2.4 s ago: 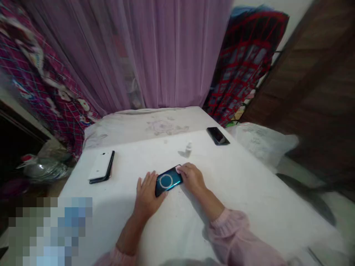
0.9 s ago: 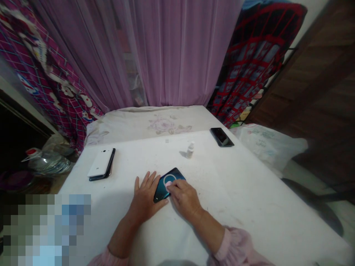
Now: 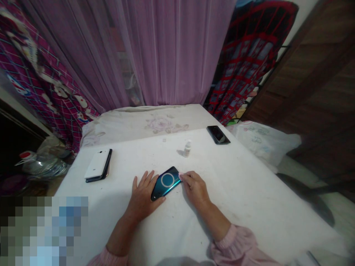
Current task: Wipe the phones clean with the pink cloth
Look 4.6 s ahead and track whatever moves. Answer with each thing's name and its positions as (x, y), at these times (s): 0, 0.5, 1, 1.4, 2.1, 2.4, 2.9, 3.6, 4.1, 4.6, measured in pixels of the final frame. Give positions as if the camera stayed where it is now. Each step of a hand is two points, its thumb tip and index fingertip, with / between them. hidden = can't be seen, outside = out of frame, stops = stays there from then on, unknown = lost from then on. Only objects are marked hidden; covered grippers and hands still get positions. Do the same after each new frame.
small pink cloth: (181, 176) (178, 175) (168, 178) (182, 176) (171, 164) (180, 174) (175, 184) (165, 169) (172, 165) (171, 166)
right hand: (184, 178)/(178, 177) (179, 178)/(174, 178) (170, 181)/(166, 182) (184, 178)/(179, 177) (173, 164)/(170, 165) (183, 176)/(178, 175) (177, 187)/(172, 189) (165, 173)/(163, 174) (172, 168)/(170, 169) (172, 168)/(169, 170)

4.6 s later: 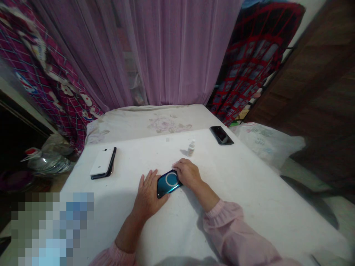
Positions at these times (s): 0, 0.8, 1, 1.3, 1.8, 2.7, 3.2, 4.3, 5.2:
small pink cloth: (174, 166) (176, 169) (168, 176) (176, 166) (177, 169) (170, 181) (169, 181) (168, 180) (179, 171)
right hand: (175, 168)/(172, 169) (176, 171)/(174, 172) (168, 180)/(166, 180) (177, 169)/(175, 170) (176, 172)/(174, 173) (172, 184)/(168, 184) (171, 185)/(168, 184) (171, 182)/(167, 183) (179, 171)/(176, 171)

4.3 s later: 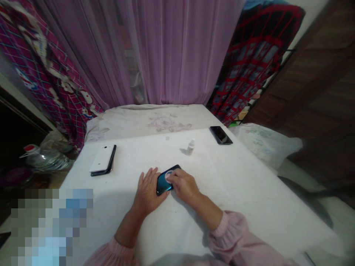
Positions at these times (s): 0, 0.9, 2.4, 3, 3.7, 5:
small pink cloth: (168, 177) (179, 169) (185, 175) (182, 163) (164, 167) (178, 165)
right hand: (171, 180)/(166, 181) (179, 170)/(176, 169) (186, 176)/(182, 175) (184, 165)/(180, 164) (165, 171)/(162, 173) (179, 166)/(175, 165)

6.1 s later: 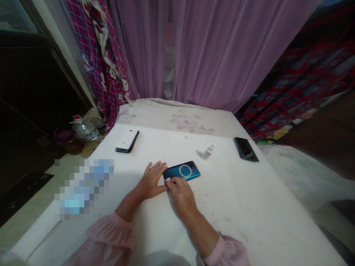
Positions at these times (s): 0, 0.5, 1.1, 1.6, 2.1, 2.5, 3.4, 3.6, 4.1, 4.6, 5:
teal phone with white ring on its back: (181, 173) (182, 174) (182, 174) (181, 175) (171, 171) (174, 174) (172, 178) (172, 178) (174, 178) (179, 177) (175, 178)
small pink cloth: (168, 180) (173, 183) (172, 187) (183, 188) (176, 164) (181, 168) (184, 168) (187, 176) (186, 173) (197, 174) (189, 166)
left hand: (167, 187)/(168, 169) (166, 187)/(169, 168) (160, 182)/(169, 168) (160, 181)/(168, 172) (164, 193)/(170, 188) (172, 185)/(176, 160) (170, 186)/(166, 170) (170, 186)/(165, 169) (170, 186)/(166, 169) (175, 190)/(169, 168) (168, 189)/(165, 172)
right hand: (168, 185)/(165, 182) (175, 187)/(169, 182) (173, 190)/(167, 187) (189, 195)/(179, 191) (180, 165)/(173, 164) (182, 168)/(177, 167) (185, 169)/(181, 168) (189, 177)/(184, 176) (187, 174)/(183, 172) (200, 175)/(195, 170) (192, 173)/(185, 166)

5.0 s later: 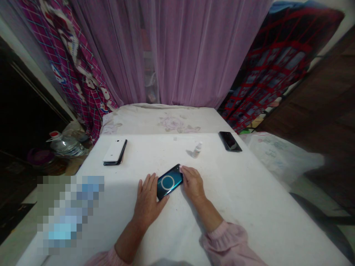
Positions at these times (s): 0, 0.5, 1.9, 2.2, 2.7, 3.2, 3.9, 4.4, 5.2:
small pink cloth: (181, 168) (179, 170) (179, 169) (180, 168) (183, 168) (187, 175) (186, 171) (189, 178) (193, 177)
left hand: (164, 195)/(160, 178) (165, 195)/(159, 178) (161, 190)/(161, 172) (164, 190)/(162, 170) (172, 189)/(170, 172) (172, 188)/(170, 172) (171, 188)/(170, 172) (172, 188)/(171, 172) (171, 189)/(167, 171)
right hand: (185, 174)/(178, 168) (178, 176)/(175, 169) (179, 173)/(175, 169) (181, 174)/(178, 166) (187, 170)/(183, 168) (190, 178)/(187, 174) (188, 172)/(185, 171) (192, 180)/(187, 177) (197, 179)/(191, 175)

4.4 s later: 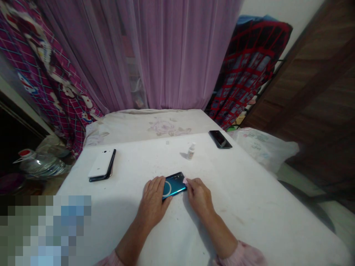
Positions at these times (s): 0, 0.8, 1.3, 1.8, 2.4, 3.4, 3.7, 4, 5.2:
teal phone with white ring on its back: (172, 186) (171, 186) (169, 188) (165, 195) (164, 197) (166, 183) (167, 180) (166, 181) (169, 183)
small pink cloth: (185, 181) (189, 179) (180, 178) (187, 183) (164, 182) (189, 174) (182, 171) (175, 170) (179, 173)
left hand: (169, 195)/(166, 178) (168, 196)/(162, 178) (165, 201)/(166, 184) (146, 199)/(160, 194) (165, 203)/(154, 182) (166, 210)/(179, 209) (166, 193)/(159, 176) (167, 191)/(163, 177) (166, 193)/(164, 177)
right hand: (189, 183)/(184, 180) (194, 182)/(187, 178) (183, 184)/(177, 181) (193, 186)/(185, 183) (167, 185)/(162, 184) (190, 171)/(188, 167) (187, 173)/(183, 169) (177, 171)/(172, 170) (180, 173)/(176, 172)

